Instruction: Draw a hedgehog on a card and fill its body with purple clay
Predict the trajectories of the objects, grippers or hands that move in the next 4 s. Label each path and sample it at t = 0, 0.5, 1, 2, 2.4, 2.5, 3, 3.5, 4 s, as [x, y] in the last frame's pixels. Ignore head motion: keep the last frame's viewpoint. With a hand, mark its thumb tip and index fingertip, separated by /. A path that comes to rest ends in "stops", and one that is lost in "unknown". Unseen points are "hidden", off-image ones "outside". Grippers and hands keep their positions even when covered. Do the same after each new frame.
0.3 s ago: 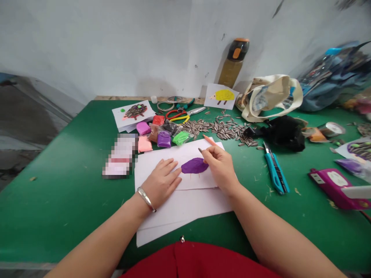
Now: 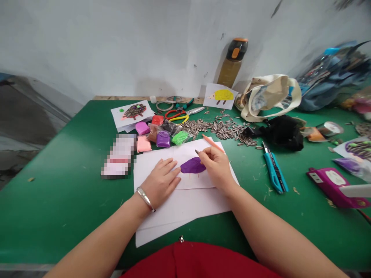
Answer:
left hand: [178, 177]/[182, 169] [179, 177]/[183, 170] [179, 177]/[183, 168] [181, 180]/[183, 173] [181, 179]/[185, 172] [181, 180]/[185, 171] [183, 181]/[186, 172] [195, 189]/[196, 173] [194, 190]/[194, 169]

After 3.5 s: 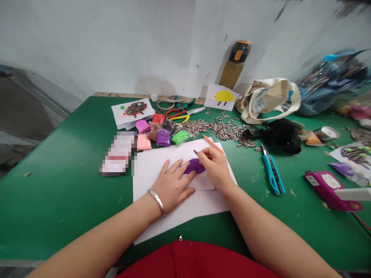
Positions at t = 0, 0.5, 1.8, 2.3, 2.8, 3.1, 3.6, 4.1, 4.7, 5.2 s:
sunflower seed: [195, 152] [198, 150] [203, 146] [202, 147] [201, 147] [190, 157] [179, 159] stops
left hand: [194, 188]/[195, 173] [193, 190]/[193, 168] [208, 191]/[204, 164] [211, 189]/[205, 163] [193, 189]/[193, 170] [188, 162]/[187, 151] [178, 155]/[178, 157] stops
right hand: [199, 154]/[201, 160] [201, 151]/[204, 159] [207, 147]/[210, 157] [205, 149]/[208, 159] [206, 149]/[208, 158] [196, 158]/[196, 163] [186, 176]/[182, 164] [182, 190]/[177, 171] [192, 192]/[186, 173] [194, 185]/[190, 171]

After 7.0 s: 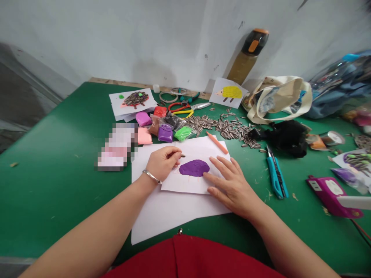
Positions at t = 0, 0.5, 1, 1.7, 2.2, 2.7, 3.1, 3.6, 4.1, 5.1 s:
right hand: [210, 187]/[203, 176] [209, 187]/[202, 176] [204, 187]/[199, 170] [202, 185]/[199, 166] [197, 175]/[195, 161] [197, 173]/[193, 159] [198, 171]/[193, 158] [198, 173]/[193, 161] [198, 173]/[195, 162] [204, 172]/[200, 160]

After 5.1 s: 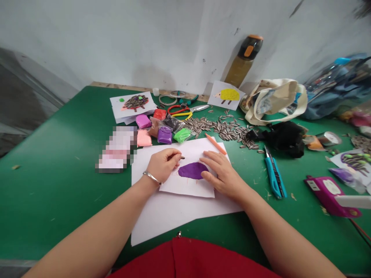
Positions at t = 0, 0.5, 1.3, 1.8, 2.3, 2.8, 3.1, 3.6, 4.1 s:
right hand: [203, 173]/[199, 162] [210, 179]/[204, 168] [207, 176]/[202, 166] [198, 177]/[194, 165] [196, 177]/[192, 163] [198, 177]/[194, 164] [204, 176]/[200, 162] [205, 173]/[201, 162] [207, 172]/[203, 161]

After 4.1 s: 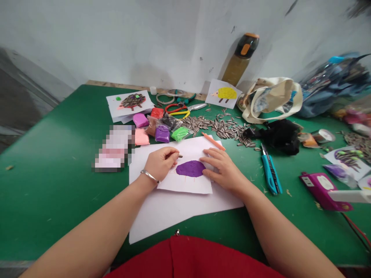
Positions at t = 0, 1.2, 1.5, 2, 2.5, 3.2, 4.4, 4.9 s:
right hand: [204, 170]/[200, 160] [200, 171]/[197, 160] [198, 173]/[196, 159] [194, 173]/[194, 158] [193, 173]/[190, 162] [193, 177]/[191, 167] [182, 188]/[178, 174] [181, 187]/[178, 173]

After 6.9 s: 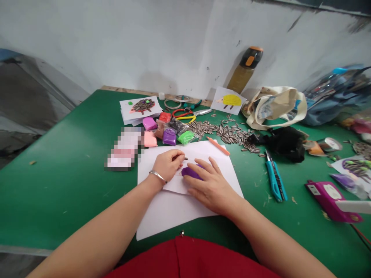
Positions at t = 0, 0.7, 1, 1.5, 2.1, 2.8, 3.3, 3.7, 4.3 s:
sunflower seed: [186, 158] [186, 158] [186, 158] [186, 158] [186, 158] [186, 158] [193, 164] stops
left hand: [185, 155]/[186, 157] [185, 156]/[186, 158] [185, 155]/[186, 158] [184, 155]/[185, 158] [184, 156]/[185, 158] [185, 156]/[185, 158] [193, 166]/[195, 168] [194, 169]/[197, 171] [191, 166]/[193, 169]
right hand: [190, 188]/[185, 180] [202, 174]/[197, 167] [200, 176]/[195, 167] [203, 172]/[197, 161] [203, 173]/[197, 164] [210, 165]/[203, 158] [199, 165]/[192, 167] [202, 165]/[195, 162] [208, 195]/[201, 181]

